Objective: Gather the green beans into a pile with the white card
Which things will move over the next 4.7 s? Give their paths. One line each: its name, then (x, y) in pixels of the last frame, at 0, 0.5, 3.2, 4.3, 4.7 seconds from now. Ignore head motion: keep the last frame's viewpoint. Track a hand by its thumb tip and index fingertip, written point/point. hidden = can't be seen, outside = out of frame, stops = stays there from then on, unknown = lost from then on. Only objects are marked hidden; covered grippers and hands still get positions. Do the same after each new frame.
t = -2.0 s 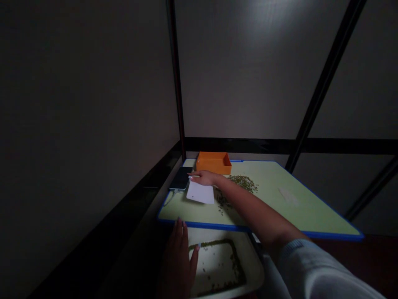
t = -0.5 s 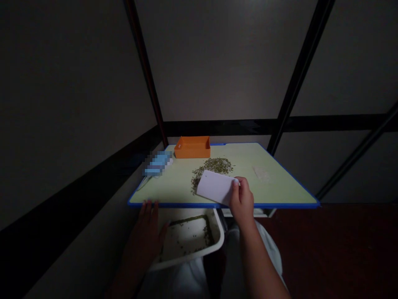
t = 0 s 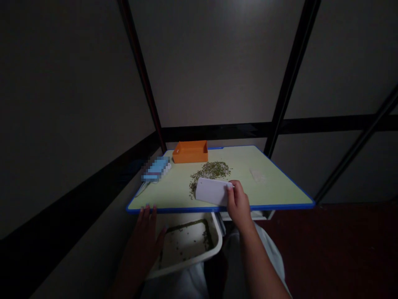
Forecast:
white card: (213, 191) (213, 196) (232, 186) (240, 170) (220, 208)
white plastic tub: (184, 242) (185, 244) (182, 234) (180, 241) (182, 241)
left hand: (162, 227)/(155, 209) (163, 228)/(155, 209) (150, 229)/(151, 211) (157, 228)/(151, 211) (156, 228)/(151, 210)
right hand: (229, 186)/(226, 189) (230, 190)/(226, 194) (247, 178)/(238, 179) (253, 179)/(247, 170) (233, 202)/(232, 196)

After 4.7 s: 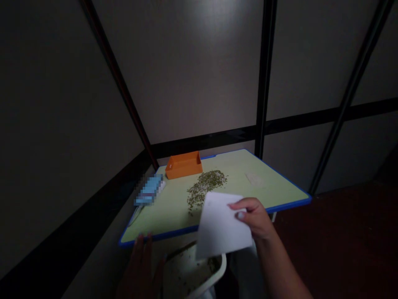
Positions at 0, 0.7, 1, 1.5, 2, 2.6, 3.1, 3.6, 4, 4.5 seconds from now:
white card: (223, 224) (215, 198) (214, 201) (213, 201) stops
left hand: (157, 261)/(149, 240) (164, 261)/(153, 238) (164, 259)/(153, 237) stops
right hand: (235, 214)/(233, 208) (223, 192)/(226, 187) (222, 194)/(222, 187) (221, 195)/(220, 190) stops

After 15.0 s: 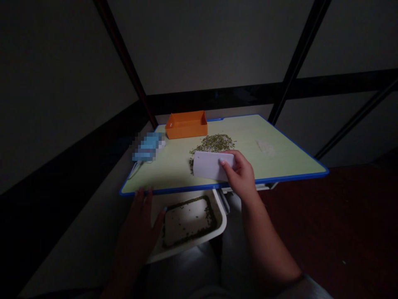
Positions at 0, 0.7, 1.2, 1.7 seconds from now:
white card: (213, 165) (208, 166) (203, 168) (164, 195)
left hand: (163, 210)/(150, 191) (163, 211)/(151, 190) (162, 211)/(150, 190) (155, 215)/(151, 193)
right hand: (222, 161)/(221, 156) (217, 162)/(216, 157) (211, 169)/(206, 163) (158, 222)/(146, 203)

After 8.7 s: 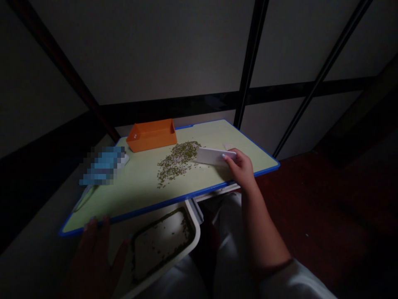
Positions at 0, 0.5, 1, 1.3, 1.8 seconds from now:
white card: (215, 157) (229, 160) (227, 162) (226, 163) (217, 172)
right hand: (223, 156)/(225, 159) (236, 158)/(240, 162) (236, 161)/(238, 164) (235, 161)/(237, 165) (226, 169)/(227, 173)

